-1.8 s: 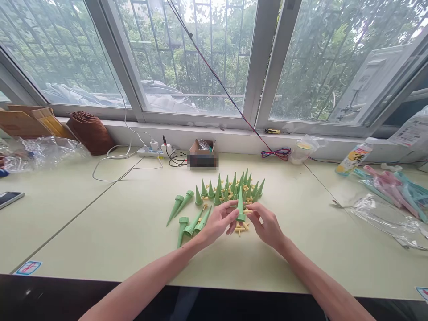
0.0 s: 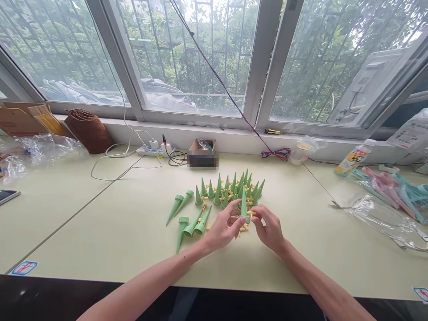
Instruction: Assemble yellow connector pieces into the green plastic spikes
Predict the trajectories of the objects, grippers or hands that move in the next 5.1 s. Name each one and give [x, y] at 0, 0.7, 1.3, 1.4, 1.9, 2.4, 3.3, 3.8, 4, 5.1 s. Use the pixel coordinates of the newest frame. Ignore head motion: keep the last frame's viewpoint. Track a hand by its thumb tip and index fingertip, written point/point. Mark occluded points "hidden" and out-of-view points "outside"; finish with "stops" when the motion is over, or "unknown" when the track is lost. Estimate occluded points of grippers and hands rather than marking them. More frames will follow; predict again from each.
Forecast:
left hand: [246, 217]/[244, 201] [247, 226]/[248, 209] [245, 212]/[242, 210] [245, 213]/[242, 211] [247, 221]/[245, 208] [245, 212]/[243, 206] [246, 214]/[244, 211] [246, 217]/[245, 213] [247, 220]/[244, 213] [249, 220]/[244, 216]
right hand: [254, 215]/[251, 217] [254, 210]/[259, 225] [250, 214]/[246, 210] [250, 214]/[246, 212] [252, 214]/[255, 224] [249, 215]/[247, 215] [249, 219]/[254, 228] [249, 221]/[251, 230] [249, 222]/[251, 230] [250, 215]/[248, 218]

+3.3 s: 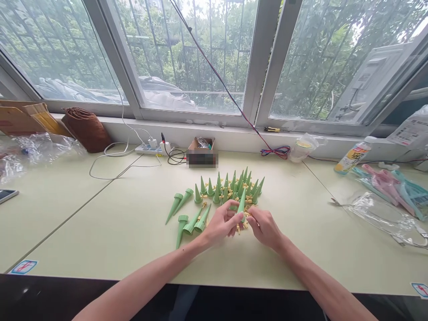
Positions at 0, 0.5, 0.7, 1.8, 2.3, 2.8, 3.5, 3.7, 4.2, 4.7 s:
green plastic spike: [241, 207] [243, 209] [243, 209] [242, 209] [240, 212] [241, 212] [241, 210] [239, 206] [240, 211] [244, 218]
left hand: [245, 212]/[243, 209] [245, 214]/[244, 211] [246, 218]/[244, 211] [248, 218]/[243, 214] [246, 218]/[243, 216] [248, 225]/[239, 219] [249, 219]/[244, 223] [245, 213]/[245, 217] [246, 216]/[239, 224] [249, 229]/[242, 230]
right hand: [249, 217]/[253, 226] [248, 219]/[250, 227] [249, 219]/[251, 228] [249, 213]/[247, 215] [249, 216]/[243, 216] [250, 215]/[251, 224] [250, 211]/[255, 224] [248, 214]/[246, 215] [249, 217]/[248, 223] [249, 212]/[254, 227]

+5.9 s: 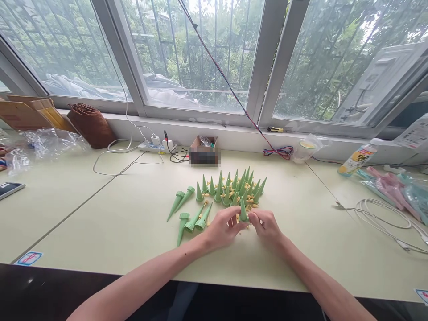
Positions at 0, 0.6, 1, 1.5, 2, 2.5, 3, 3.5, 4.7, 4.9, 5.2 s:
left hand: [248, 223]/[241, 224] [246, 211]/[241, 221] [248, 215]/[241, 223] [249, 227]/[240, 228] [248, 214]/[246, 222] [250, 222]/[243, 222] [248, 215]/[245, 220] [245, 210]/[243, 223] [250, 221]/[252, 219] [249, 221]/[251, 222] [248, 221]/[248, 223]
right hand: [250, 212]/[257, 227] [251, 213]/[248, 218] [252, 218]/[253, 225] [253, 210]/[258, 226] [250, 214]/[247, 211] [251, 212]/[254, 225] [252, 208]/[254, 225] [250, 216]/[247, 216] [248, 217]/[255, 228] stops

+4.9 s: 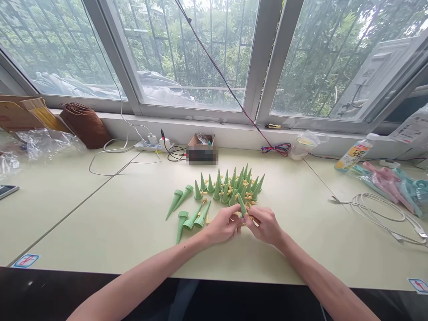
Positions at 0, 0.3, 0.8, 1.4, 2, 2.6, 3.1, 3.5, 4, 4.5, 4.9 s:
green plastic spike: [243, 210] [243, 209] [240, 204] [233, 206] [227, 208] [229, 206] [230, 206] [233, 205] [229, 204] stops
yellow connector piece: hidden hidden [248, 207] [241, 208] [235, 210] [238, 208] [239, 207] [241, 205] [240, 207] stops
left hand: [247, 218]/[249, 219] [247, 218]/[246, 220] [245, 212]/[238, 214] [235, 211]/[232, 211] [230, 212]/[224, 215] [232, 211]/[228, 211] [235, 210]/[228, 212] [233, 208]/[227, 214] [232, 199]/[227, 208] stops
right hand: [248, 214]/[254, 225] [248, 214]/[256, 225] [254, 204]/[253, 214] [244, 214]/[247, 219] [238, 212]/[237, 215] [242, 208]/[242, 212] [245, 204]/[245, 206] [246, 204]/[245, 206] [247, 205]/[245, 206] [247, 207]/[245, 209] [246, 207]/[245, 210]

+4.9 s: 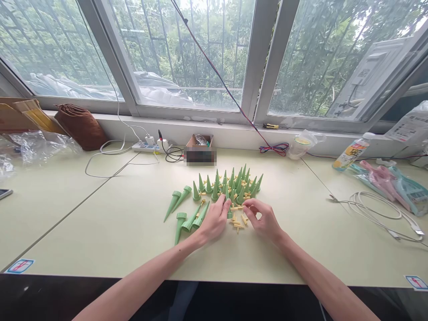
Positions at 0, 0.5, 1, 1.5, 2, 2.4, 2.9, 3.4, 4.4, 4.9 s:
left hand: [231, 200]/[226, 210] [231, 200]/[227, 209] [231, 200]/[228, 209] [232, 200]/[227, 210] [233, 201]/[228, 211] [233, 201]/[228, 212] [238, 204]/[233, 211] stops

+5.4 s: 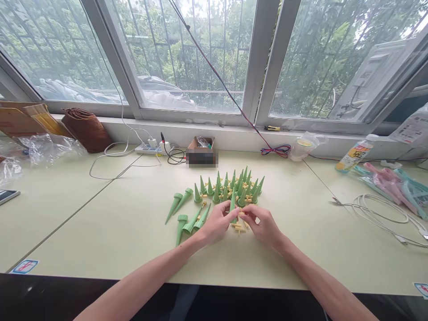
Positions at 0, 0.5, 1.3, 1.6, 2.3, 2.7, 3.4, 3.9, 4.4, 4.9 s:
right hand: [242, 215]/[241, 218] [242, 215]/[240, 215] [244, 213]/[248, 224] [241, 216]/[240, 214] [241, 216]/[240, 216] [242, 215]/[240, 218] [242, 216]/[240, 216] [241, 217]/[239, 216] [241, 217]/[238, 216] [241, 216]/[241, 221]

